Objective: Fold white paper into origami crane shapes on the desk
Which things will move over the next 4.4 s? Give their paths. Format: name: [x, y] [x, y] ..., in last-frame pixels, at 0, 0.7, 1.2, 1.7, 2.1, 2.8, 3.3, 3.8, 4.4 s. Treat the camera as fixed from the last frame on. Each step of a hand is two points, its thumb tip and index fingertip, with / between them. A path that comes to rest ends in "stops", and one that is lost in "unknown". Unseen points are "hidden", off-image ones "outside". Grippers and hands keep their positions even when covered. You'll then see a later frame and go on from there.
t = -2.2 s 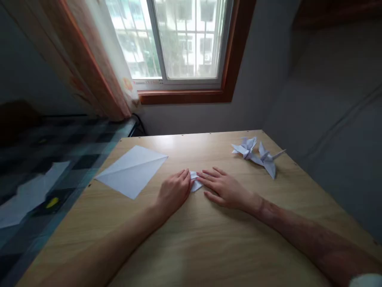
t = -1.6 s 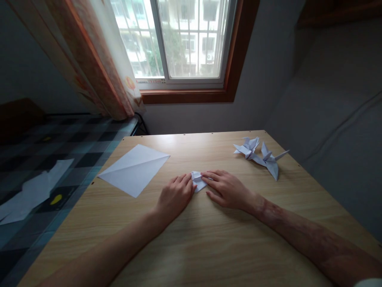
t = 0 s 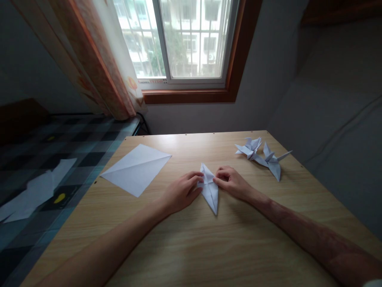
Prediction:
partly folded white origami paper: [208, 186] [208, 177] [207, 171] [209, 178] [210, 184] [211, 186] [210, 187] [210, 189] [211, 182]
left hand: [201, 188]/[204, 185] [202, 167]/[196, 163] [206, 169]/[205, 166] [195, 162]/[190, 158] [210, 175]/[210, 179] [209, 175]/[207, 180] [209, 175]/[209, 178] [209, 177]/[208, 181] [206, 172]/[205, 172]
right hand: [213, 179]/[218, 186] [216, 172]/[216, 175] [214, 177]/[213, 175] [214, 176]/[212, 177] [213, 177]/[214, 184] [214, 177]/[217, 183] [213, 180]/[213, 178] [212, 182]/[213, 179] [215, 174]/[217, 172]

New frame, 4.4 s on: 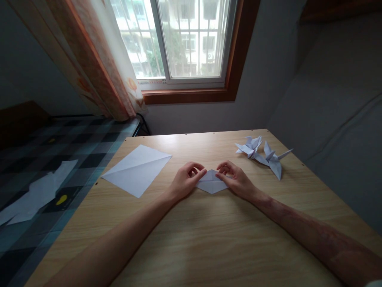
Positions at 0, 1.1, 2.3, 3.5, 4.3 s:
partly folded white origami paper: [211, 182] [210, 173] [203, 203] [204, 191] [208, 183]
left hand: [207, 171]/[205, 172] [204, 169]/[198, 165] [214, 182]/[208, 188] [215, 187]/[211, 184] [214, 185]/[211, 183]
right hand: [216, 174]/[218, 171] [214, 176]/[213, 178] [212, 178]/[214, 181] [213, 177]/[219, 185] [216, 173]/[217, 181]

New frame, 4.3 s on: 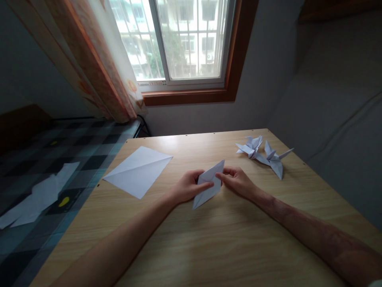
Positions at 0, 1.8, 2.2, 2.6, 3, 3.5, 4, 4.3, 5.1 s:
partly folded white origami paper: [209, 183] [215, 197] [214, 202] [211, 207] [215, 207] [219, 206] [223, 197] [224, 196] [220, 183]
left hand: [215, 185]/[212, 183] [213, 180]/[211, 188] [213, 183]/[210, 189] [213, 178]/[212, 184] [214, 180]/[208, 184] [212, 177]/[206, 184] [212, 176]/[208, 181] [211, 176]/[206, 182] [214, 181]/[212, 183]
right hand: [217, 173]/[218, 181] [214, 185]/[214, 193] [214, 184]/[217, 194] [214, 187]/[216, 197] [212, 187]/[220, 194] [213, 185]/[220, 193] [214, 179]/[224, 188] [215, 178]/[223, 188] [216, 178]/[217, 180]

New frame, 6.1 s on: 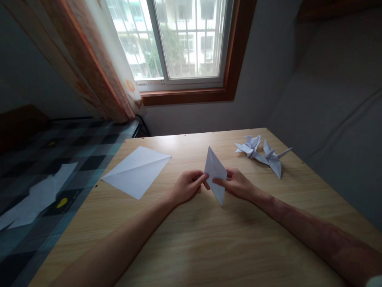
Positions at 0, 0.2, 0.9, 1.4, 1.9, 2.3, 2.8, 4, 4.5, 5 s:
partly folded white origami paper: [215, 175] [216, 173] [212, 188] [210, 195] [207, 188] [207, 184] [207, 182] stops
left hand: [210, 176]/[209, 187] [213, 180]/[212, 187] [211, 178]/[203, 188] [211, 180]/[205, 191] [214, 185]/[211, 184] [211, 183]/[206, 172] [211, 195]/[211, 188] unknown
right hand: [213, 180]/[212, 179] [214, 179]/[212, 180] [215, 175]/[214, 178] [216, 173]/[218, 179] [220, 167]/[223, 176] [221, 167]/[224, 171] [225, 171]/[223, 171] [217, 182]/[213, 183] [215, 183]/[213, 182] [216, 179]/[215, 182]

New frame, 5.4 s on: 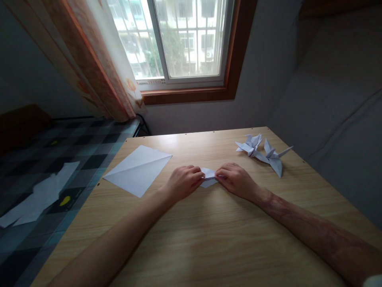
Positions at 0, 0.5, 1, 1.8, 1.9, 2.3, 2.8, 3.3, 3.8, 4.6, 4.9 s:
left hand: [205, 179]/[202, 180] [205, 176]/[202, 180] [206, 181]/[206, 182] [208, 188]/[206, 188] [208, 187]/[206, 188] [204, 183]/[204, 185] [201, 183]/[199, 186] stops
right hand: [217, 177]/[216, 179] [218, 178]/[215, 178] [217, 179]/[218, 180] [215, 186]/[217, 188] [215, 185]/[217, 188] [215, 182]/[214, 184] stops

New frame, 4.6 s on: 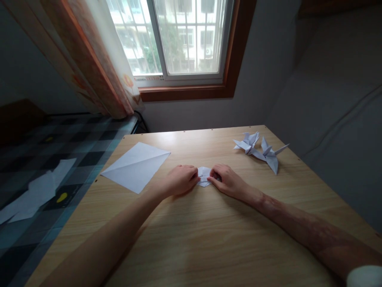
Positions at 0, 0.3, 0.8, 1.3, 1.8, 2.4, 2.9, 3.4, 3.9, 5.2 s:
left hand: [199, 178]/[194, 182] [199, 177]/[193, 182] [196, 179]/[193, 181] [195, 184]/[204, 182] [204, 185]/[204, 179] [207, 187]/[204, 180] [199, 183]/[205, 181] [195, 190]/[205, 182] [188, 198]/[203, 182] [200, 189]/[201, 187]
right hand: [209, 179]/[213, 179] [210, 178]/[213, 179] [211, 178]/[214, 180] [212, 177]/[211, 179] [216, 182]/[210, 182] [214, 182]/[209, 181] [213, 188]/[206, 181] [213, 186]/[210, 183] [214, 187]/[209, 185] [208, 189]/[203, 183]

